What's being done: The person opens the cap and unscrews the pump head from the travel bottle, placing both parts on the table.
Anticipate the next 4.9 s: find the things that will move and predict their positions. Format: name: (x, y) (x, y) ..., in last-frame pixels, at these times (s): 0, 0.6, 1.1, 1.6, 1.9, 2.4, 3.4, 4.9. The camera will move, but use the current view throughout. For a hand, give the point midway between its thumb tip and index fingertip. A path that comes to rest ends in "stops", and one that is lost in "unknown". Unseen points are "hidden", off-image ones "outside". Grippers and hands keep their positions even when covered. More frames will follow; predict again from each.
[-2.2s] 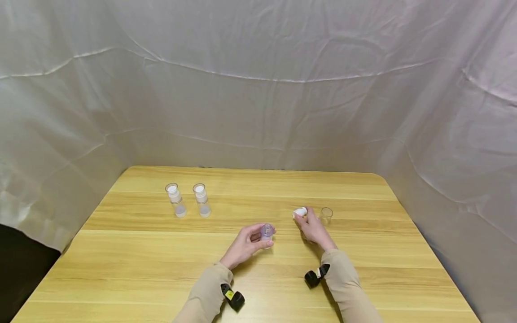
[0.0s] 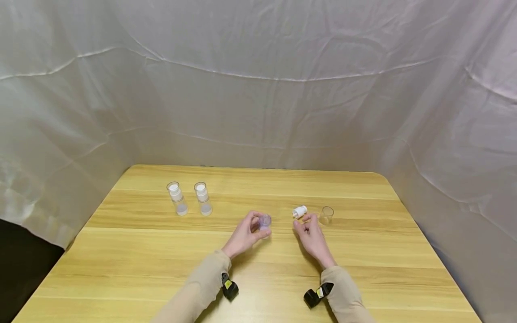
clear open bottle body: (265, 224) (265, 211) (267, 205) stops
left hand: (270, 224) (269, 210) (270, 203) (270, 201) (268, 200) (265, 192) (220, 179) (211, 196)

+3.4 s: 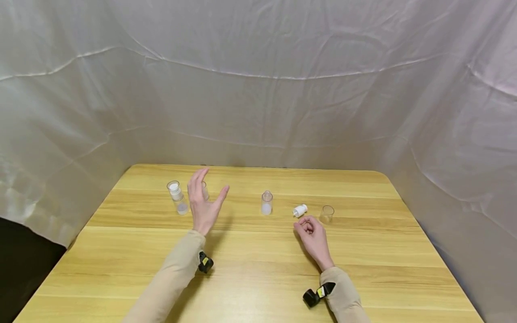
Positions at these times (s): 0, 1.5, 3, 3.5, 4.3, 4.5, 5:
clear travel bottle with white pump: (206, 195) (203, 199) (218, 202) (228, 207) (253, 220) (258, 224) (267, 232)
clear plastic cap: hidden (201, 188) (216, 191) (227, 196) (253, 211) (259, 215) (267, 223)
left hand: (220, 178) (211, 196) (228, 203) (238, 209) (262, 225) (268, 229) (277, 238)
right hand: (298, 225) (298, 225) (302, 219) (303, 214) (296, 207) (289, 210) (272, 225)

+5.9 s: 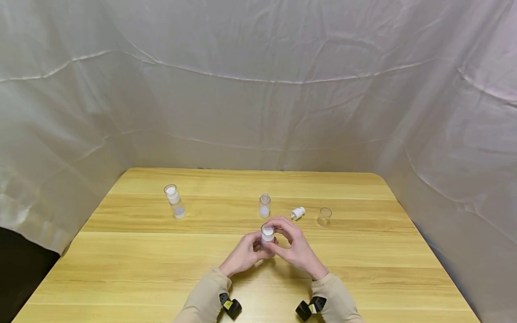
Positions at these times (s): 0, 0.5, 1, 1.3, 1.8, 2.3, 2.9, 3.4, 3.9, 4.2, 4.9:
clear plastic cap: (267, 231) (268, 232) (268, 231) (268, 230) (270, 226) (278, 220) (294, 213) (310, 207) (328, 204) (336, 206) (336, 219)
right hand: (266, 236) (267, 236) (266, 236) (267, 235) (268, 232) (275, 226) (292, 216) (305, 211) (324, 205) (331, 206) (332, 219)

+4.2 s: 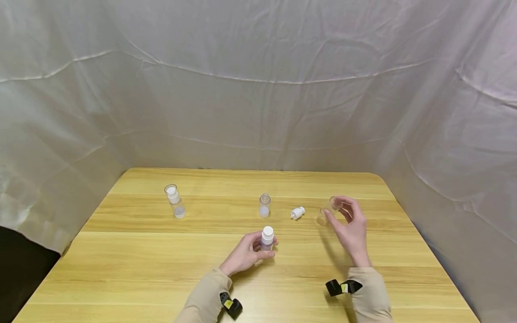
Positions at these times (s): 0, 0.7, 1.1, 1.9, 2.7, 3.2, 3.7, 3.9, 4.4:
clear plastic cap: (335, 205) (336, 219) (331, 224) (329, 228) stops
right hand: (331, 205) (331, 218) (328, 224) (327, 228) (328, 227) (326, 207) (281, 224) (270, 234) (267, 238)

